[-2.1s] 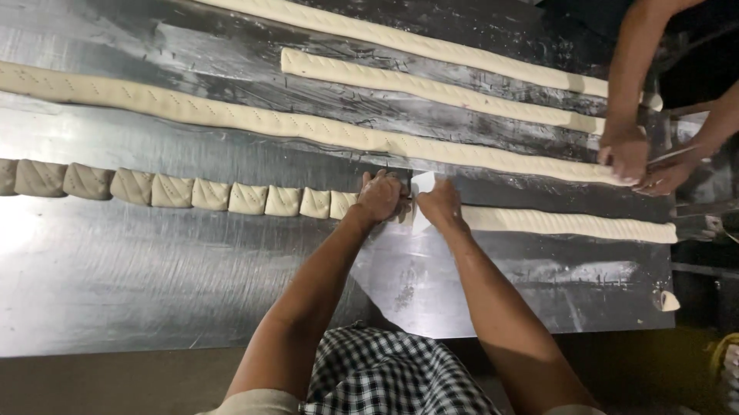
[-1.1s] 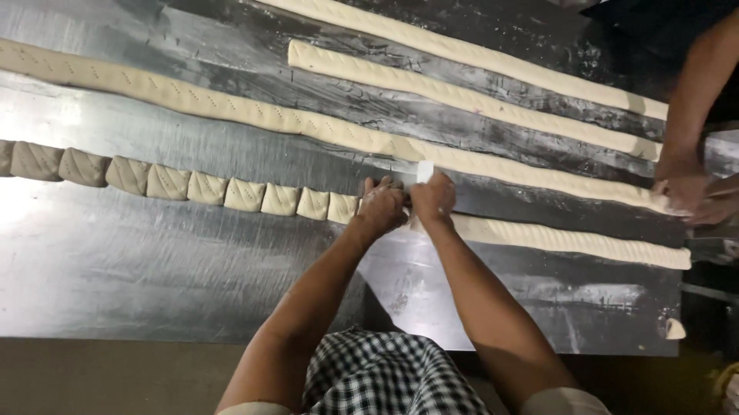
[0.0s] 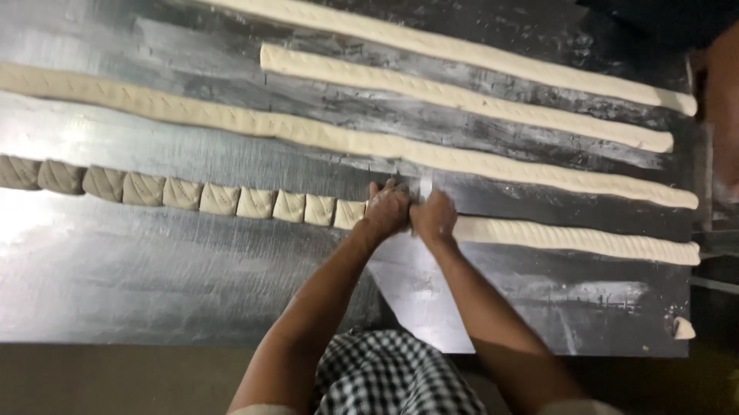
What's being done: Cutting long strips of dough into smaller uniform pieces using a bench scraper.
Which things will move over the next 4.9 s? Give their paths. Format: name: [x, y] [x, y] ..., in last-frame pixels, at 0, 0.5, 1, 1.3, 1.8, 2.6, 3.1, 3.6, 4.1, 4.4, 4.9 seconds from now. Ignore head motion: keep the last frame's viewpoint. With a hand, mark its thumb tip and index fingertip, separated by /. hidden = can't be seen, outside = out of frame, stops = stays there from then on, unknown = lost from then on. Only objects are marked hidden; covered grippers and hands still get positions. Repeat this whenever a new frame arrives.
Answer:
white plastic bench scraper: [424, 196] [430, 174] [444, 207] [437, 209] [440, 190] [453, 205] [439, 213] [454, 191] [455, 211] [449, 216] [445, 196]
left hand: [411, 211]/[414, 209] [408, 221]/[414, 211] [425, 210]/[412, 192] [417, 207]/[419, 203] [427, 217]/[425, 213] [430, 209]/[429, 200] [423, 211]/[424, 201] [434, 225]/[433, 216] stops
right hand: [421, 207]/[427, 201] [426, 177]/[436, 169] [446, 205]/[447, 197] [439, 212]/[438, 204] [438, 201]/[444, 196] [457, 200]/[456, 194] [436, 214]/[441, 207] [453, 194]/[459, 191] [455, 210]/[457, 203] [449, 221]/[448, 212] [441, 205]/[449, 198]

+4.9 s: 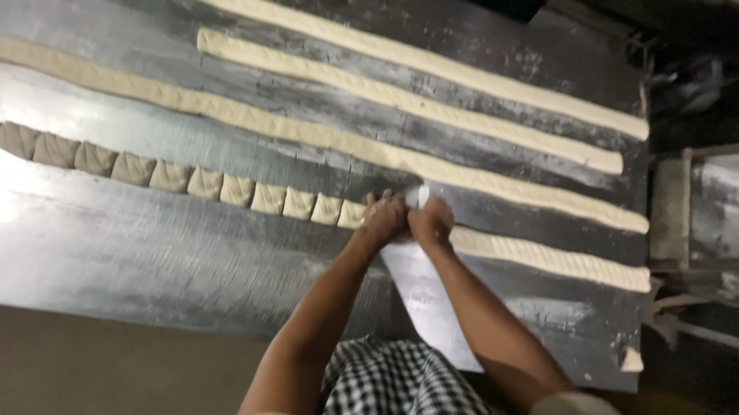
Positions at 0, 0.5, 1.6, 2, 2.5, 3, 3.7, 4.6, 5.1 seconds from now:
white plastic bench scraper: [423, 199] [452, 194] [414, 239] [454, 239] [430, 222] [426, 213] [435, 175] [442, 217] [441, 196]
left hand: [409, 222]/[408, 216] [409, 221]/[409, 210] [405, 210]/[405, 204] [415, 223]/[413, 206] [418, 220]/[418, 210] [417, 214]/[420, 211] [418, 232]/[420, 217] [430, 219]/[437, 212] [431, 224]/[432, 213]
right hand: [418, 208]/[427, 202] [449, 196]/[460, 191] [411, 246]/[421, 236] [452, 235]/[456, 225] [430, 217]/[433, 210] [422, 217]/[431, 211] [433, 183]/[442, 177] [438, 218]/[446, 214] [434, 203]/[444, 196]

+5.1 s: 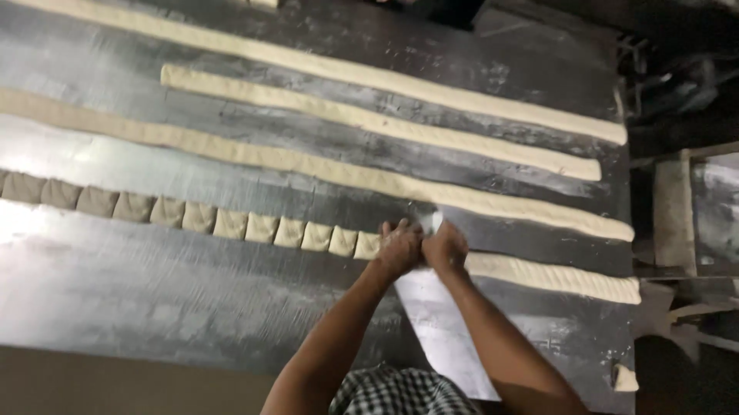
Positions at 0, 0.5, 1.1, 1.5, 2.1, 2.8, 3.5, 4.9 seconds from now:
white plastic bench scraper: [435, 225] [439, 209] [455, 241] [444, 245] [444, 212] [463, 243] [463, 221] [469, 227]
left hand: [425, 254]/[426, 243] [422, 256]/[423, 245] [433, 246]/[433, 228] [435, 242]/[437, 239] [441, 256]/[436, 239] [453, 255]/[452, 238] [451, 257]/[448, 245] [459, 255]/[463, 242]
right hand: [429, 233]/[439, 225] [436, 213]/[445, 202] [456, 232]/[457, 228] [443, 245]/[447, 237] [441, 214]/[448, 206] [465, 240]/[463, 233] [457, 230]/[464, 223] [466, 241]/[471, 234]

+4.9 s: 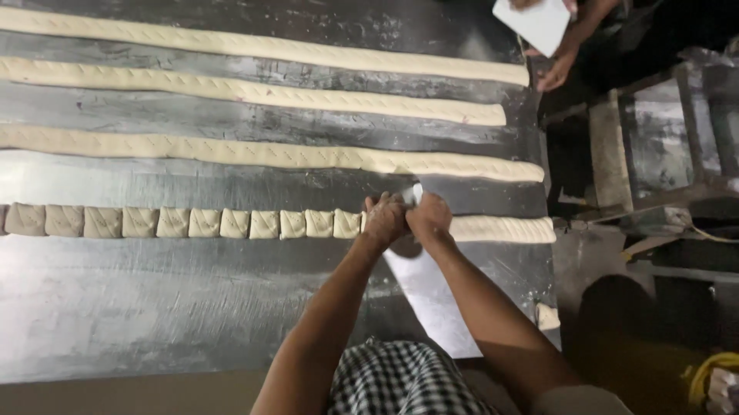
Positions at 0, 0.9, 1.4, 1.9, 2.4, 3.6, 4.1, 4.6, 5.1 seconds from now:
white plastic bench scraper: [417, 199] [458, 213] [428, 222] [424, 206] [434, 181] [419, 207] [452, 170] [440, 216] [439, 184]
left hand: [410, 228]/[413, 215] [410, 216]/[411, 205] [421, 221]/[419, 218] [416, 232]/[414, 224] [409, 228]/[409, 220] [413, 226]/[411, 214] [416, 221]/[413, 214] [433, 218]/[432, 212] [433, 221]/[429, 210]
right hand: [415, 214]/[420, 206] [458, 206]/[465, 197] [428, 220]/[430, 212] [423, 219]/[428, 211] [433, 186]/[450, 177] [417, 211]/[421, 203] [448, 173]/[456, 169] [441, 215]/[442, 207] [431, 190]/[442, 187]

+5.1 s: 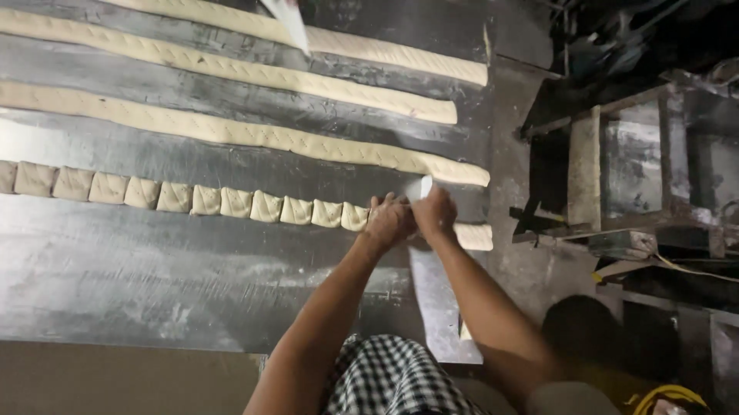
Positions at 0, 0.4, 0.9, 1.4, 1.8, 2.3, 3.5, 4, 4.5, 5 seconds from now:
white plastic bench scraper: [425, 190] [448, 186] [432, 224] [430, 205] [465, 207] [436, 225] [456, 226] [449, 230] [438, 209] [449, 199]
left hand: [415, 226]/[413, 215] [416, 215]/[417, 206] [424, 230]/[427, 221] [420, 234]/[421, 223] [422, 225]/[420, 209] [426, 227]/[427, 220] [440, 227]/[436, 213] [444, 221]/[438, 218] [433, 236]/[437, 221] [435, 238]/[435, 218]
right hand: [416, 195]/[427, 192] [448, 185]/[463, 180] [433, 222]/[433, 214] [429, 211]/[436, 208] [464, 204]/[468, 198] [437, 220]/[441, 216] [459, 220]/[461, 211] [452, 227]/[453, 219] [435, 219]/[439, 214] [448, 209]/[456, 202]

